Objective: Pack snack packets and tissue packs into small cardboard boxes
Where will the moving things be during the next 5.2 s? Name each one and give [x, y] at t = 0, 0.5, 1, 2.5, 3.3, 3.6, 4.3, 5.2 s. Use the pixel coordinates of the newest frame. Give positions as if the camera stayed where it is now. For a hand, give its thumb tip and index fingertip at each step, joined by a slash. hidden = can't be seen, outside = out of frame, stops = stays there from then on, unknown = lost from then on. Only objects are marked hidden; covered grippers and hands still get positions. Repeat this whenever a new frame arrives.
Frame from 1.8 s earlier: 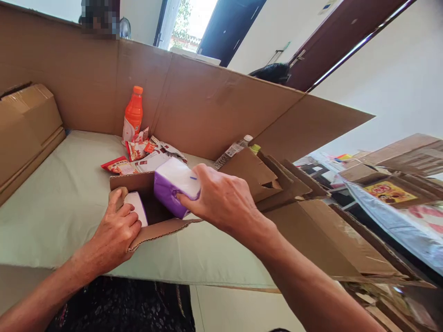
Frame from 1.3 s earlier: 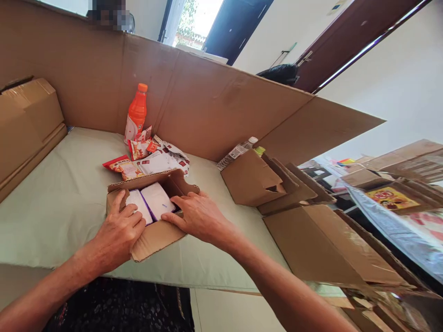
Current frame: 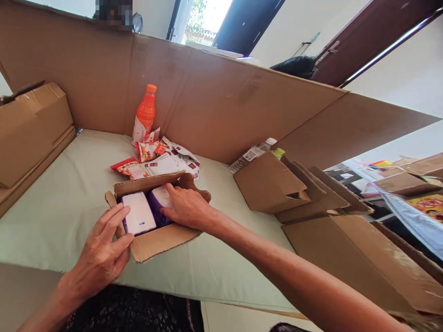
small cardboard box: [156, 219] [160, 212] [163, 211] [63, 215] [79, 130] [78, 125] stops
red walnut snack bag: [129, 169] [129, 169] [129, 169] [129, 169] [129, 169] [129, 169] [129, 169] [145, 153]
left hand: [123, 237]/[134, 239] [125, 244]/[135, 232] [136, 234]/[143, 218] [44, 248]/[43, 230] [80, 138]/[71, 128] [75, 171]/[67, 151] [54, 194]/[22, 180] [140, 159]/[137, 156]
right hand: [163, 209]/[164, 194] [209, 185]/[201, 177] [201, 211]/[186, 199] [104, 197]/[104, 171] [122, 219]/[115, 216] [121, 219]/[113, 217] [116, 218]/[108, 216] unknown

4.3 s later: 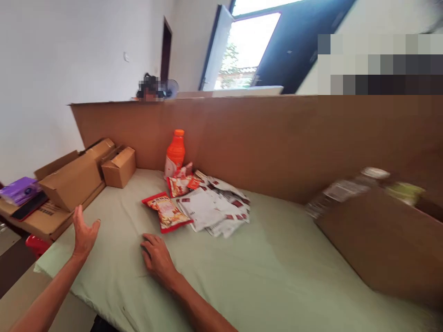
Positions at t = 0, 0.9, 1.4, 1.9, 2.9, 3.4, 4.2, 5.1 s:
red walnut snack bag: [167, 211] [176, 187] [197, 193] [197, 193] [197, 193] [197, 193] [409, 169] [192, 253]
medium cardboard box: [384, 244] [384, 244] [384, 244] [348, 228] [206, 285] [226, 287] [209, 258] [204, 255]
left hand: [98, 216]/[81, 203] [170, 192]/[168, 189] [210, 220]/[202, 202] [185, 250]/[182, 233] [161, 281]/[179, 286] [182, 303]/[207, 289] [189, 271]/[189, 267] [178, 262]/[194, 241]

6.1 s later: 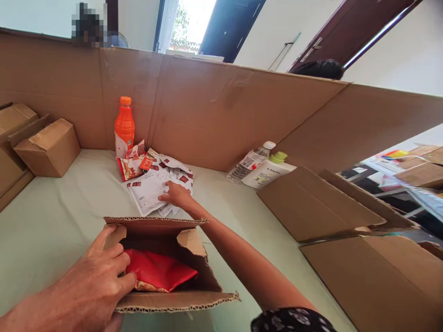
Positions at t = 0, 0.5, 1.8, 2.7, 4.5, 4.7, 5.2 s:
medium cardboard box: [166, 265] [164, 255] [154, 247] [153, 270] hidden [160, 267] [161, 270]
large white pouch: [151, 192] [253, 163] [135, 244] [144, 286] stops
large white pouch: hidden [164, 200] [164, 200] [163, 191] [149, 264] [157, 263] [138, 266]
left hand: [127, 311]/[129, 301] [124, 297]/[130, 290] outside/[133, 324] [113, 323]/[122, 310] unknown
right hand: [159, 198]/[161, 186] [255, 203]/[254, 207] [155, 256]/[141, 245] [172, 187]/[175, 178] [192, 253]/[182, 267] [204, 256]/[191, 270] [158, 258]/[146, 250]

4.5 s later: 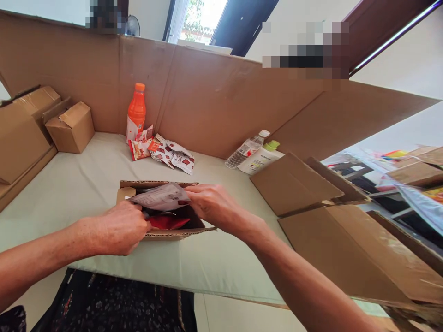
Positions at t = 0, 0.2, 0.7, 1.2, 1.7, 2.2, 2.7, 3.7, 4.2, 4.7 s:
medium cardboard box: hidden [165, 211] [166, 212] [163, 209] [163, 206] [163, 209] [154, 212] [36, 164] hidden hidden
large white pouch: [161, 196] [166, 196] [151, 204] [146, 205] [162, 197] [162, 197] hidden hidden hidden hidden
large cardboard box: [356, 249] [356, 249] [356, 249] [356, 249] [356, 249] [356, 249] [356, 249] [356, 249] [356, 249] [281, 221]
right hand: [190, 195]/[182, 207] [198, 197]/[188, 208] [164, 203]/[155, 201] [155, 206]/[142, 200] [203, 196]/[192, 188] [199, 193]/[187, 196] [184, 227]/[174, 200] [108, 201]/[100, 193] [287, 199]/[295, 186] [325, 228]/[312, 219]

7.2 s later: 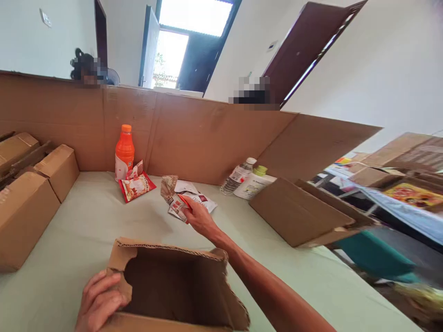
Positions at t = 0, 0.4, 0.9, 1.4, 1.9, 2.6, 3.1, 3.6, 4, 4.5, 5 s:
large cardboard box: hidden [174, 307] [174, 307] [174, 307] [184, 306] [177, 301] [192, 317] [189, 315] [183, 311] [180, 307] [183, 312]
red and white macadamia bag: [174, 196] [243, 248] outside [340, 318] [164, 300] [189, 316] stops
white pouch with brown squares: hidden hidden hidden hidden [221, 220] [204, 201] [224, 217] [299, 276] [178, 298] [177, 293] [177, 293]
white pouch with brown squares: hidden hidden hidden hidden [197, 218] [197, 218] [197, 218] [197, 218] [197, 218] [197, 218] [192, 204]
right hand: [184, 207]/[176, 196] [278, 282]/[248, 246] outside/[226, 301] [341, 312]/[293, 284] [192, 298]/[165, 295] [217, 207]/[208, 203] unknown

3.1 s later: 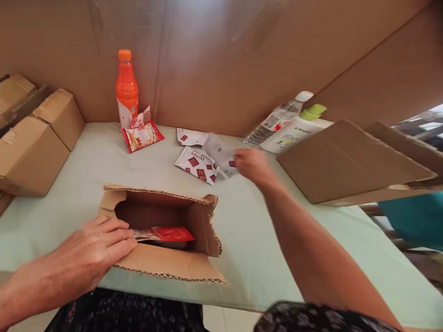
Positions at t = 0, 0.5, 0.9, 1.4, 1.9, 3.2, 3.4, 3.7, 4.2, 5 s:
large cardboard box: [163, 232] [163, 232] [159, 230] [158, 227] [159, 230] [159, 225] [160, 228] [163, 231] [167, 235] [158, 220]
white pouch with brown squares: [213, 156] [245, 191] [151, 219] [155, 218] [155, 218] hidden hidden hidden hidden hidden
white pouch with brown squares: [196, 165] [196, 165] [196, 165] [196, 165] [196, 154] [153, 213] [154, 213] [154, 213] [154, 213] hidden
white pouch with brown squares: [191, 137] [191, 137] [191, 137] [191, 137] [191, 137] [191, 137] [191, 137] [186, 135] [272, 111] [142, 209]
left hand: [113, 244]/[140, 250] [114, 247]/[131, 252] [111, 252]/[129, 252] [106, 252]/[129, 244] [100, 254]/[130, 242] [106, 261]/[127, 249] [103, 260]/[133, 241] unknown

